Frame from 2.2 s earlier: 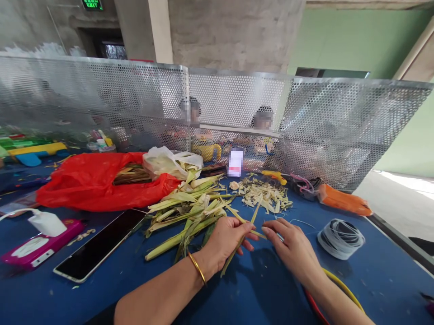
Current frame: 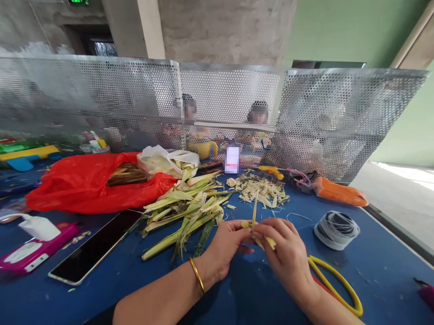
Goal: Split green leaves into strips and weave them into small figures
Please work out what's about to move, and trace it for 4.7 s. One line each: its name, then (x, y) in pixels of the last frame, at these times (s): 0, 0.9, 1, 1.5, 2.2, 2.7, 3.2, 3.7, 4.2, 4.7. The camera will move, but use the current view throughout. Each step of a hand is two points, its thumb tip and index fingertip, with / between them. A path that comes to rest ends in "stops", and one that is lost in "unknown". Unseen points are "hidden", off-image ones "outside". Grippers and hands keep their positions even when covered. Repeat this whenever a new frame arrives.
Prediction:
woven pale green leaf strips: (250, 226) (243, 223) (247, 227) (253, 234) (247, 226) (250, 228) (249, 229) (251, 232) (254, 239) (265, 260)
left hand: (261, 231)/(263, 230) (252, 228)/(247, 225) (257, 234)/(252, 233) (266, 243)/(261, 241) (252, 229)/(244, 224) (251, 230)/(244, 225) (250, 231)/(243, 226) (256, 233)/(248, 231) (257, 243)/(260, 242) (264, 267)/(263, 273)
right hand: (261, 233)/(252, 233) (254, 236)/(247, 236) (259, 231)/(253, 231) (260, 227)/(264, 243) (260, 224)/(259, 233) (255, 230)/(256, 238) (255, 233)/(257, 238) (254, 232)/(257, 236) (255, 229)/(254, 227) (259, 226)/(263, 235)

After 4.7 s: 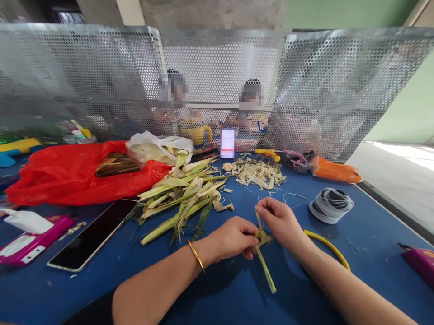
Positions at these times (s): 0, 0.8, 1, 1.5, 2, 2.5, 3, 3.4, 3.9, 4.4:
woven pale green leaf strips: (261, 237) (254, 225) (248, 217) (240, 207) (242, 204) (241, 201) (242, 206) (250, 220) (252, 221) (257, 230)
left hand: (261, 243)/(259, 249) (269, 230)/(260, 236) (263, 220)/(252, 227) (253, 210)/(246, 216) (254, 209)/(249, 210) (248, 202)/(246, 205) (249, 203)/(242, 207) (259, 211)/(253, 222) (260, 215)/(257, 226) (263, 231)/(260, 246)
right hand: (256, 206)/(260, 215) (253, 201)/(255, 212) (251, 205)/(260, 219) (242, 233)/(237, 232) (246, 227)/(241, 231) (251, 222)/(248, 212) (253, 210)/(258, 226) (253, 206)/(259, 217) (261, 198)/(264, 208) (250, 211)/(258, 220)

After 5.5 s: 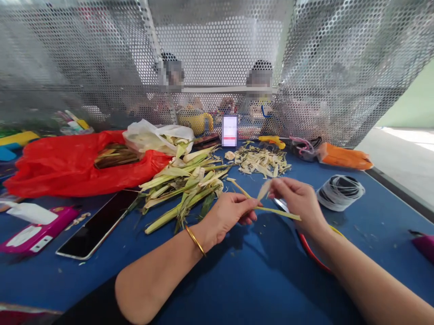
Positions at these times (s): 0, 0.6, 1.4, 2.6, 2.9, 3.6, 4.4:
woven pale green leaf strips: (257, 206) (251, 191) (246, 187) (256, 204) (256, 202) (251, 195) (263, 183)
left hand: (263, 199)/(262, 209) (264, 199)/(259, 194) (252, 192)/(253, 187) (265, 203)/(261, 208) (260, 198)/(262, 205) (254, 192)/(257, 195) (249, 180)/(268, 186)
right hand: (272, 179)/(269, 187) (251, 206)/(256, 223) (258, 201)/(259, 208) (260, 194)/(264, 204) (264, 187)/(260, 194) (257, 203)/(255, 215) (264, 193)/(262, 196)

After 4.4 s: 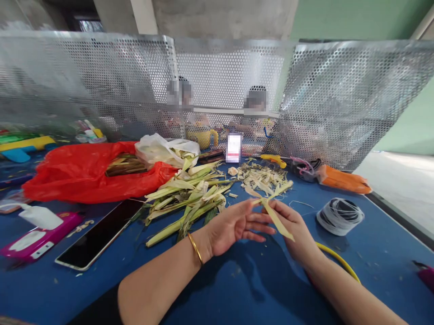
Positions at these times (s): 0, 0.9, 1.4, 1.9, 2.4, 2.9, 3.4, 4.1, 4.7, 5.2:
woven pale green leaf strips: (264, 201) (261, 212) (258, 212) (264, 227) (253, 225) (256, 216) (254, 213) (255, 217) (254, 213) (249, 212)
left hand: (252, 197)/(269, 204) (259, 208)/(273, 218) (259, 206)/(271, 215) (273, 227)/(274, 229) (261, 222)/(263, 227) (264, 217)/(266, 218) (263, 216)/(264, 222) (267, 220)/(267, 224) (260, 215)/(262, 211) (259, 214)/(255, 208)
right hand: (265, 211)/(263, 214) (263, 219)/(257, 220) (260, 216)/(252, 217) (266, 210)/(260, 218) (269, 211)/(268, 216) (259, 226)/(252, 227) (253, 236)/(247, 232) (262, 222)/(262, 228) (265, 223)/(263, 228) (261, 229)/(249, 227)

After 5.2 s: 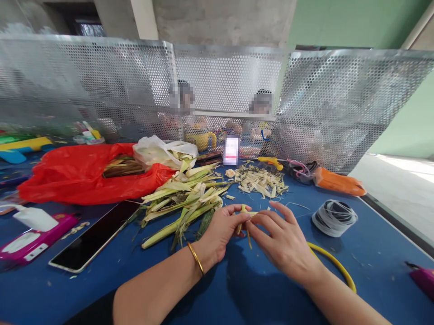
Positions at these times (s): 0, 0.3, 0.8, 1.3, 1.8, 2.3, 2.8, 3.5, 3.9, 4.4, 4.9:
woven pale green leaf strips: (245, 213) (247, 216) (254, 221) (248, 214) (246, 212) (249, 213) (250, 216) (251, 218) (249, 215) stops
left hand: (255, 216)/(251, 210) (258, 220)/(257, 214) (262, 226)/(266, 220) (254, 218)/(252, 209) (253, 216)/(248, 211) (256, 216)/(254, 215) (255, 220)/(253, 218) (252, 223)/(253, 220) (251, 220)/(251, 216) stops
right hand: (256, 230)/(245, 228) (255, 230)/(247, 230) (258, 223)/(261, 227) (256, 220)/(256, 221) (256, 222)/(247, 220) (262, 215)/(257, 218) (257, 217)/(259, 224) (257, 223)/(261, 230) (255, 217)/(257, 225) (257, 219)/(254, 226) (257, 219)/(251, 221)

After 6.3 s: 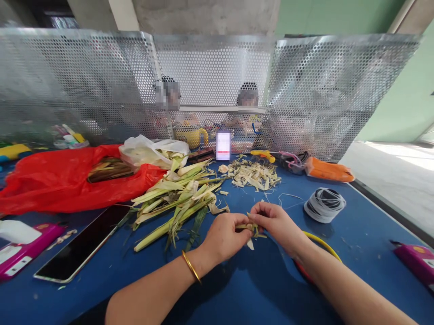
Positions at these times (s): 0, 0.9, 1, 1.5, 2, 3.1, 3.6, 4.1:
woven pale green leaf strips: (252, 229) (249, 222) (243, 215) (247, 219) (245, 216) (243, 210) (239, 204) (241, 210)
left hand: (249, 235)/(257, 236) (258, 224)/(252, 234) (253, 215)/(249, 227) (257, 218)/(248, 228) (255, 217)/(250, 226) (253, 212)/(248, 215) (244, 203)/(244, 209) (247, 212)/(246, 213)
right hand: (248, 214)/(254, 218) (252, 202)/(255, 210) (250, 204)/(252, 212) (260, 197)/(262, 206) (250, 205)/(255, 216) (244, 233)/(239, 241) (247, 213)/(249, 210) (245, 220)/(250, 234)

